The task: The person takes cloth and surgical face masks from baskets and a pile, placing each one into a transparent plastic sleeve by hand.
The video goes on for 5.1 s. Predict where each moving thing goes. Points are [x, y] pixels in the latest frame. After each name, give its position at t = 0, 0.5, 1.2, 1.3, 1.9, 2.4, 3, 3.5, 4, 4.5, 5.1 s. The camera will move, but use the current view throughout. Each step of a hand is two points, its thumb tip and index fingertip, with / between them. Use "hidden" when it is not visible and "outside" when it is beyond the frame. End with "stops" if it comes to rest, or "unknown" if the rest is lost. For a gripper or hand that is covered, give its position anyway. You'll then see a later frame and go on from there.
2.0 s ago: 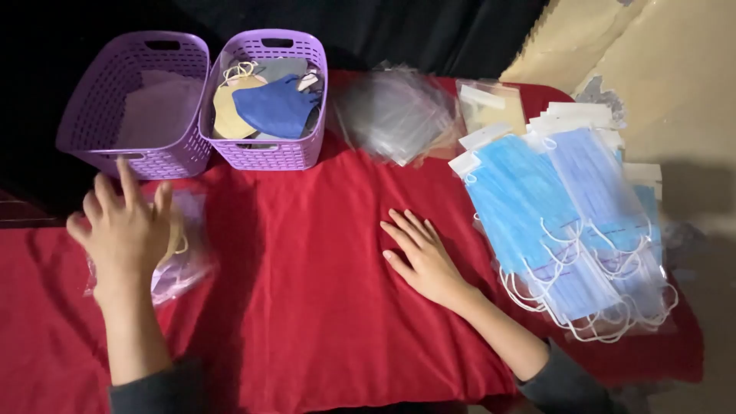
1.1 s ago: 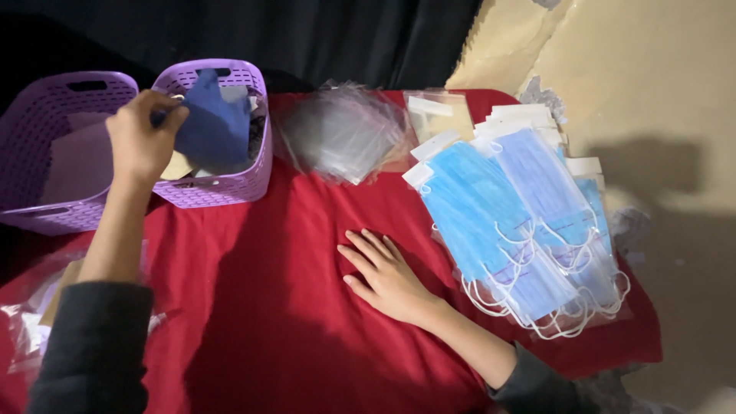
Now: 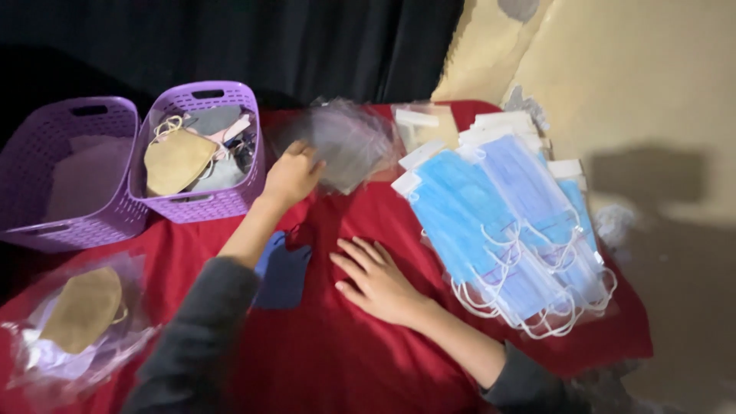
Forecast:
transparent plastic sleeve: hidden [304, 145] [344, 231] [348, 239] [357, 242] [344, 254] [329, 242] [333, 239] [326, 243] [264, 245] [180, 217]
left hand: [324, 163]/[315, 150] [310, 149]/[302, 136] [307, 262]/[325, 238] [314, 269]/[327, 242] [309, 264]/[305, 242] [317, 272]/[330, 260] [298, 254]/[299, 250] [295, 254]/[298, 252] [287, 250]/[284, 238] [250, 234]/[270, 238] [141, 222]/[161, 200]
right hand: [339, 284]/[333, 258] [338, 288]/[333, 258] [382, 224]/[373, 214] [373, 233]/[369, 226] [378, 236]/[381, 229] [375, 250]/[376, 244] [369, 240]/[365, 232] [368, 244]/[360, 239] [355, 258]/[337, 242] [326, 299]/[308, 275] [303, 300]/[293, 274]

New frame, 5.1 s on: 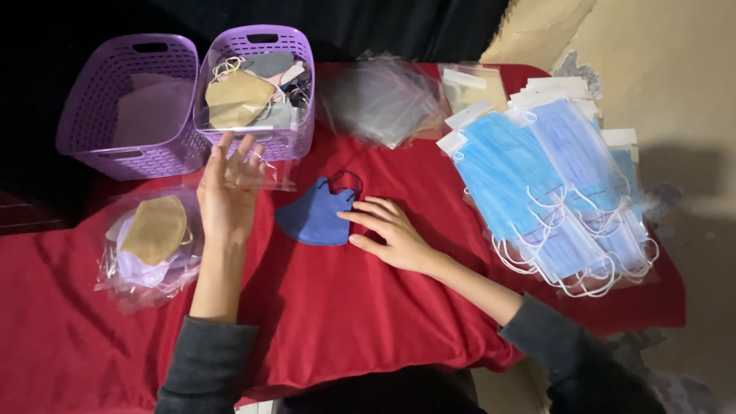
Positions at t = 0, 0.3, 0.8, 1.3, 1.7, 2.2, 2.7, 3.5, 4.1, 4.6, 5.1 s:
dark blue cloth mask: [317, 216] [322, 214] [393, 202] [397, 209] [393, 196] [403, 193] [402, 189] [371, 194] [352, 188] [355, 187] [343, 187]
transparent plastic sleeve: [246, 149] [252, 152] [263, 154] [266, 156] [267, 158] [299, 169] [331, 174] [336, 181] [342, 179] stops
left hand: [214, 149]/[229, 132] [223, 149]/[237, 135] [229, 150]/[243, 137] [235, 150]/[249, 138] [236, 150]/[251, 139] [276, 161]/[291, 147] [321, 175]/[335, 161] [346, 189]/[348, 168] [349, 195]/[351, 194] [368, 196]/[369, 199] [361, 205]/[362, 206]
right hand: [352, 239]/[343, 215] [354, 224]/[347, 207] [406, 195]/[409, 163] [406, 205]/[398, 188] [404, 186]/[405, 182] [410, 181]/[411, 166] [412, 179]/[413, 165] [395, 194]/[392, 179] [392, 200]/[388, 186] [395, 199]/[393, 187] [391, 199]/[385, 191]

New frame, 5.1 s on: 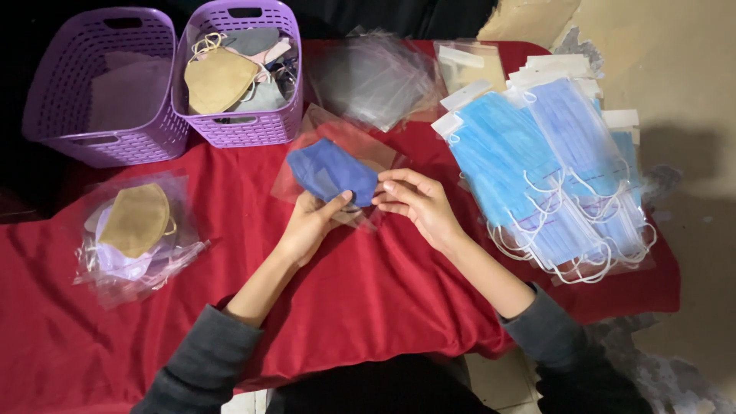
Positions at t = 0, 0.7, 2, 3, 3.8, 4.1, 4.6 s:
dark blue cloth mask: [333, 174] [332, 173] [133, 222] stops
beige cloth mask: [219, 79] [219, 79] [219, 79] [220, 71] [334, 130] [348, 176] [343, 183]
transparent plastic sleeve: [338, 167] [332, 165] [143, 224] [138, 215] stops
left hand: [353, 192]/[355, 193] [334, 173]/[347, 187] [123, 218]/[107, 193] [258, 97]/[253, 91] [336, 176]/[348, 161] [359, 215]/[364, 208] [297, 174]/[289, 152]
right hand: [384, 186]/[379, 177] [394, 184]/[378, 170] [371, 213]/[359, 198] [371, 217]/[356, 199] [377, 203]/[366, 191] [398, 180]/[390, 169] [394, 126]/[390, 111]

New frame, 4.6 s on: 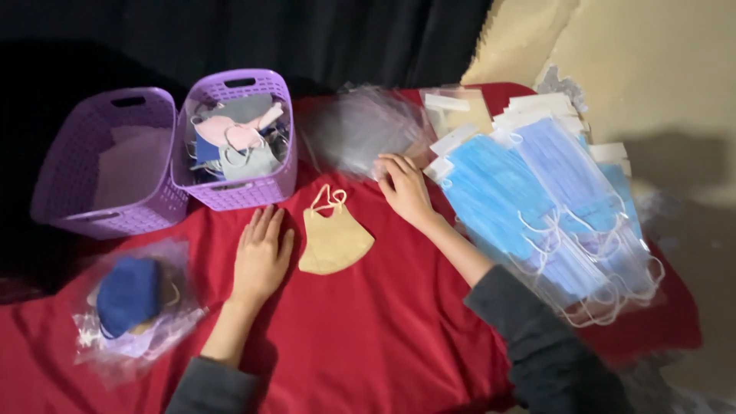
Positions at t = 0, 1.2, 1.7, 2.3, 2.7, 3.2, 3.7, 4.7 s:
transparent plastic sleeve: hidden [337, 239] [336, 246] [338, 241] [339, 250] [338, 242] [341, 239] [348, 228]
left hand: [289, 233]/[280, 212] [312, 235]/[314, 212] [303, 230]/[312, 209] [332, 248]/[328, 230] [321, 240]/[323, 231] [323, 243]/[317, 228] [325, 244]/[318, 227] [307, 228]/[306, 214]
right hand: [381, 176]/[376, 163] [348, 272]/[341, 253] [369, 238]/[380, 199] [375, 236]/[374, 222] [376, 232]/[374, 222] [379, 231]/[376, 220] [365, 246]/[355, 232] [368, 243]/[354, 222]

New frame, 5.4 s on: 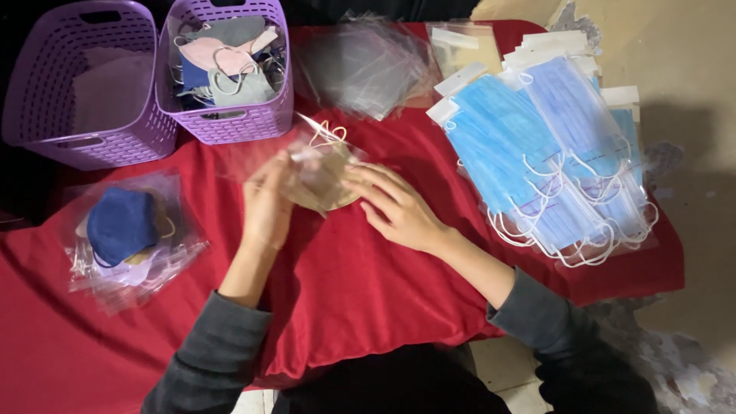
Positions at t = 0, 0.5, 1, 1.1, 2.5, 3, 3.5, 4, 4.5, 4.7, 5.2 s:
beige cloth mask: [325, 178] [325, 178] [325, 178] [325, 178] [359, 171] [359, 181] [372, 178] [384, 157] [374, 164] [362, 185] [362, 176]
transparent plastic sleeve: [293, 163] [256, 152] [256, 151] [255, 152] [262, 154] [265, 155] [265, 155] [271, 152] [276, 159] [277, 158] [291, 161]
left hand: [284, 151]/[298, 149] [239, 142]/[252, 127] [240, 143]/[253, 128] [241, 143]/[253, 128] [248, 145]/[260, 131] [251, 146]/[262, 134] [253, 147]/[264, 136] [258, 145]/[270, 133] [266, 146]/[277, 133] [271, 145]/[283, 131] [296, 153]/[308, 138]
right hand: [359, 202]/[343, 184] [374, 189]/[358, 181] [374, 191]/[361, 175] [372, 189]/[361, 174] [367, 186]/[380, 143] [365, 196]/[373, 174] [388, 198]/[382, 160] [394, 174]/[395, 162] [393, 187]/[390, 162] [383, 201]/[380, 182] [380, 193]/[378, 179]

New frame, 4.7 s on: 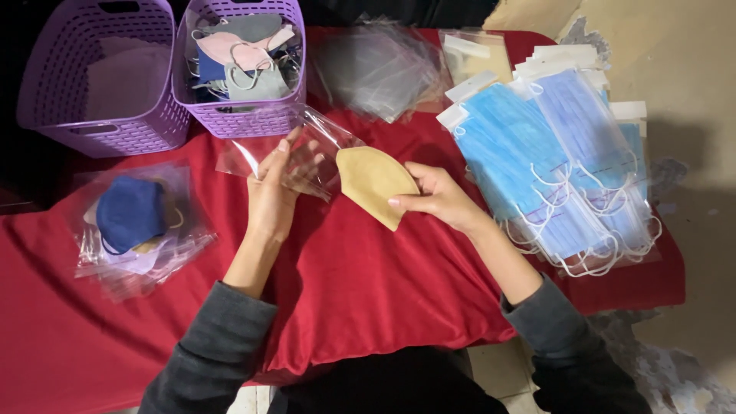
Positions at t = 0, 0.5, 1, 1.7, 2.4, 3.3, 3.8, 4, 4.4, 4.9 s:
beige cloth mask: [375, 184] [375, 176] [381, 168] [382, 165] [383, 163] [356, 167] [352, 172] [347, 168] [351, 162] [343, 157]
transparent plastic sleeve: [290, 154] [304, 158] [311, 156] [311, 158] [316, 157] [328, 158] [340, 163] stops
left hand: [285, 141]/[297, 128] [310, 150]/[322, 136] [306, 150]/[320, 135] [306, 150]/[326, 139] [307, 157]/[331, 140] [337, 173]/[345, 161] [352, 184]/[357, 179] [349, 179]/[353, 175] [350, 171]/[360, 177] [348, 171]/[359, 179]
right hand: [391, 202]/[389, 183] [389, 194]/[387, 180] [395, 180]/[392, 171] [400, 177]/[400, 168] [400, 173]/[402, 161] [379, 186]/[379, 162] [380, 187]/[376, 173] stops

